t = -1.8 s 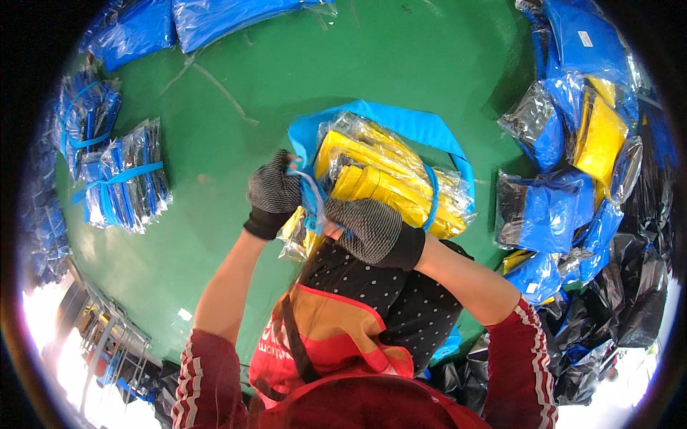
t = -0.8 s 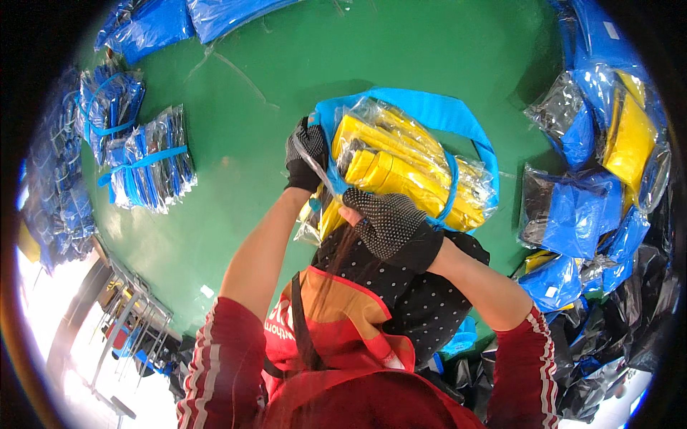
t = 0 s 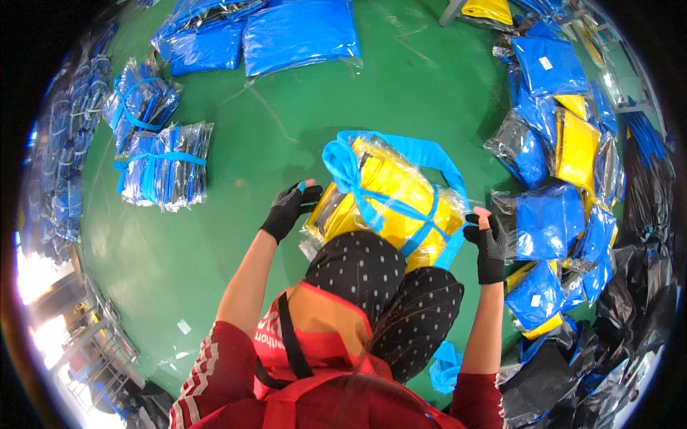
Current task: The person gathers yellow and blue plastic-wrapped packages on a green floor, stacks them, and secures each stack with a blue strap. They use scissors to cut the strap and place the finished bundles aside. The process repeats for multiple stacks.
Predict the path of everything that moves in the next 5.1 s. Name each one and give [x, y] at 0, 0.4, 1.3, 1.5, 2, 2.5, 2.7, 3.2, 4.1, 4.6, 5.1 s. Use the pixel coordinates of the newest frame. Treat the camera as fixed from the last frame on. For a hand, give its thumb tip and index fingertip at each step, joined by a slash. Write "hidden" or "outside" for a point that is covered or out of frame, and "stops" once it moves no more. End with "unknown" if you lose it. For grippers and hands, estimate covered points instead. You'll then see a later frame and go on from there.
bundle of yellow packages: [386, 204] [387, 209] [395, 218] stops
blue strap roll: [440, 161] [440, 161] [440, 161] [440, 161] [440, 161] [440, 161] [440, 161] [440, 161] [440, 161] [438, 275] [409, 314]
black-handled scissors: hidden hidden [478, 349] [478, 349] [478, 349] [478, 349] [478, 349] [478, 349] [463, 309] [460, 302] [355, 276]
left hand: [300, 185]/[312, 184] [323, 170]/[321, 156] [366, 248]/[380, 238] [379, 253]/[388, 241] [373, 258]/[377, 250] [371, 253]/[377, 245] [368, 252]/[379, 243] [369, 267]/[370, 259] [312, 132]/[312, 121] [317, 162]/[329, 166] [289, 194]/[296, 177]
right hand: [484, 215]/[475, 210] [458, 215]/[452, 213] [383, 257]/[384, 237] [393, 259]/[398, 241] [383, 253]/[389, 235] [386, 247]/[391, 221] [384, 248]/[394, 216] [383, 255]/[383, 225] [486, 307]/[493, 310] [451, 308]/[457, 310] [365, 297]/[352, 278]

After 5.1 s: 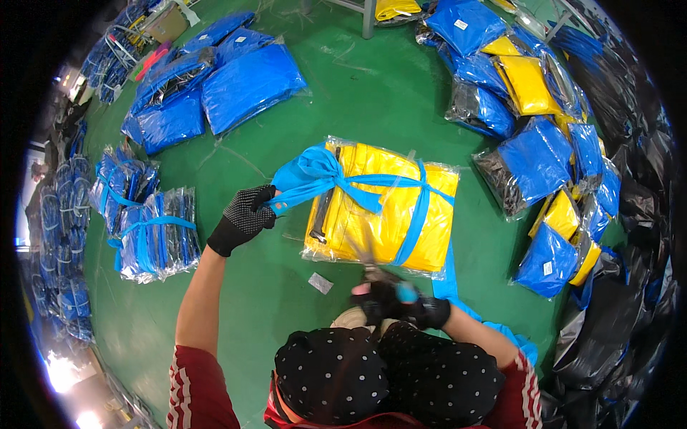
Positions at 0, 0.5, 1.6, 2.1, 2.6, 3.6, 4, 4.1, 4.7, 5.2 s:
bundle of yellow packages: [381, 209] [381, 209] [392, 207] [385, 206] [379, 231] [374, 193] [385, 200] [384, 203] [388, 198] [397, 205]
blue strap roll: [447, 287] [459, 294] [373, 149] stops
black-handled scissors: [370, 268] [349, 249] [468, 220] [471, 227] stops
left hand: [277, 212]/[281, 197] [245, 224]/[250, 199] [354, 212]/[355, 186] [329, 191]/[310, 158] [309, 225]/[303, 207] [341, 201]/[337, 191] [337, 201]/[333, 191] [337, 199]/[331, 189] [416, 193]/[424, 189] [409, 199]/[422, 190]
right hand: [391, 292]/[371, 281] [347, 259]/[347, 259] [455, 228]/[466, 221] [426, 217]/[456, 198] [430, 208]/[447, 197] [382, 200]/[382, 171] [436, 193]/[437, 188] [441, 213]/[444, 210] [415, 217]/[423, 208] [399, 254]/[415, 232]

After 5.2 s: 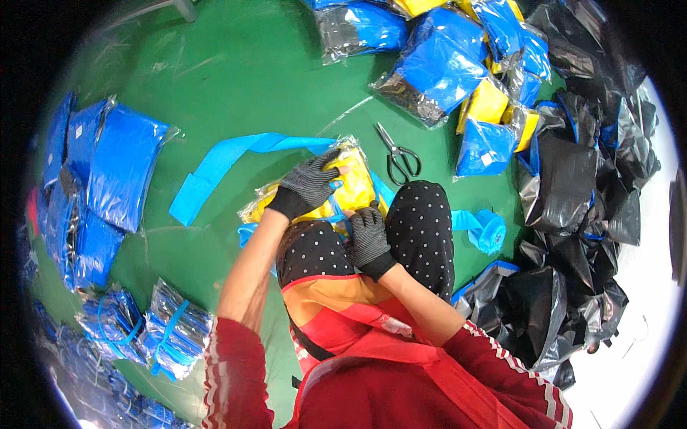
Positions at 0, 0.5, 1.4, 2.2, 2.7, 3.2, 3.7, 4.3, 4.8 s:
bundle of yellow packages: [322, 193] [306, 217] [323, 212] [287, 240] [295, 252] [285, 251] [254, 351] [237, 342] hidden
blue strap roll: [290, 143] [290, 143] [290, 143] [290, 143] [290, 143] [290, 143] [290, 143] [290, 143] [427, 218]
left hand: [329, 183]/[336, 166] [262, 226]/[250, 214] [269, 232]/[278, 217] [257, 273]/[257, 268] [250, 276]/[251, 268] [265, 299]/[260, 280] [274, 389]/[267, 369] [234, 297]/[218, 292] [384, 222]/[397, 202]
right hand: [347, 235]/[350, 211] [329, 198]/[333, 201] [375, 162]/[366, 153] [333, 177]/[328, 173] [317, 188]/[304, 198] [307, 194]/[297, 202] [301, 292]/[297, 282] [353, 254]/[351, 252] [479, 228]/[488, 223]

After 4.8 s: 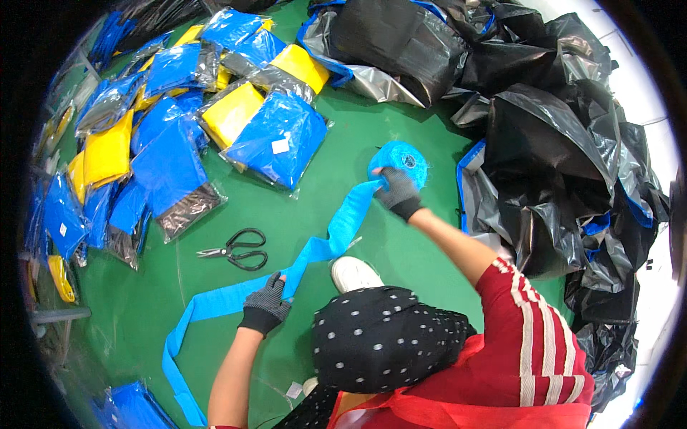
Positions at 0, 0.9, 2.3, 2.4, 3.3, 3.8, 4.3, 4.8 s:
blue strap roll: [327, 247] [337, 160] [219, 236] [220, 235] [282, 263] [318, 241] [296, 248] [294, 223]
black-handled scissors: [234, 251] [234, 251] [234, 251] [234, 251] [309, 259] [370, 246] stops
blue package with black end: [175, 182] [175, 182] [175, 182] [175, 182] [175, 182] [175, 182] [175, 182] [185, 219]
left hand: [290, 302]/[281, 276] [328, 206]/[318, 196] [150, 358]/[129, 331] [151, 351]/[129, 326] [181, 296]/[164, 286] [129, 337]/[127, 337] [159, 244]/[151, 239] [174, 243]/[177, 249]
right hand: [374, 188]/[375, 172] [488, 45]/[479, 40] [403, 165]/[403, 151] [399, 161]/[399, 149] [335, 247]/[321, 240] [411, 178]/[418, 165] [490, 102]/[491, 96] [334, 151]/[332, 150]

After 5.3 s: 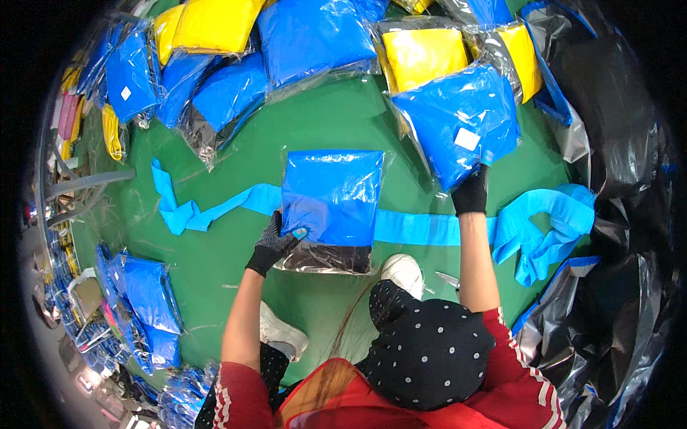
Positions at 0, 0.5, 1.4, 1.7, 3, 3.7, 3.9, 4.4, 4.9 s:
blue package with black end: [331, 209] [322, 162] stops
blue package with white label: [459, 123] [316, 227] [315, 244] [316, 216] [323, 206] stops
blue package with grey end: [223, 107] [223, 107] [223, 107] [223, 107] [226, 171] hidden hidden hidden hidden
blue package with dark band: [315, 39] [315, 39] [315, 39] [315, 39] [240, 95] [294, 63] [305, 179] [306, 233] [305, 214]
left hand: [302, 231]/[286, 206] [258, 206]/[270, 202] [275, 245]/[276, 252] [291, 243]/[282, 238] [203, 120]/[211, 125] [205, 105]/[243, 107] [231, 217]/[249, 206] [285, 275]/[283, 267] [275, 286]/[287, 287]
right hand: [487, 160]/[470, 151] [350, 241]/[376, 211] [331, 265]/[361, 216] [339, 261]/[364, 219] [270, 126]/[307, 134] [322, 68]/[328, 64] [332, 217]/[334, 196] [345, 279]/[355, 267] [349, 219]/[363, 187]

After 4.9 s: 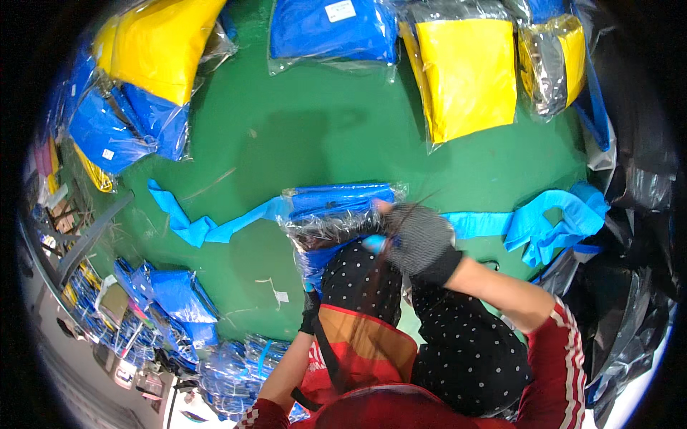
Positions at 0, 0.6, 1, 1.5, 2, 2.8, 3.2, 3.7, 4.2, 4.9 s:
blue package with dark band: [333, 236] [334, 226] [320, 241] [340, 219] [347, 229] stops
blue package with white label: [333, 30] [333, 30] [333, 30] [333, 30] outside [218, 133] [285, 116] [301, 92] [304, 235] [334, 280]
blue plastic-wrapped package: outside outside outside outside outside [319, 110] [353, 83] [342, 38] [366, 130] hidden
left hand: [305, 282]/[315, 275] [300, 287]/[324, 277] [299, 286]/[323, 269] [303, 268]/[311, 258] [304, 26]/[281, 22] [223, 171]/[232, 154] [257, 135]/[253, 127] [263, 102]/[275, 99] [215, 236]/[232, 212] [301, 293]/[299, 278]
right hand: [379, 247]/[389, 207] [340, 230]/[343, 174] [329, 221]/[342, 170] [337, 224]/[345, 173] outside [358, 112]/[375, 72] [312, 137]/[351, 104] [328, 79]/[383, 51] [336, 256]/[362, 175] [379, 310]/[391, 257]

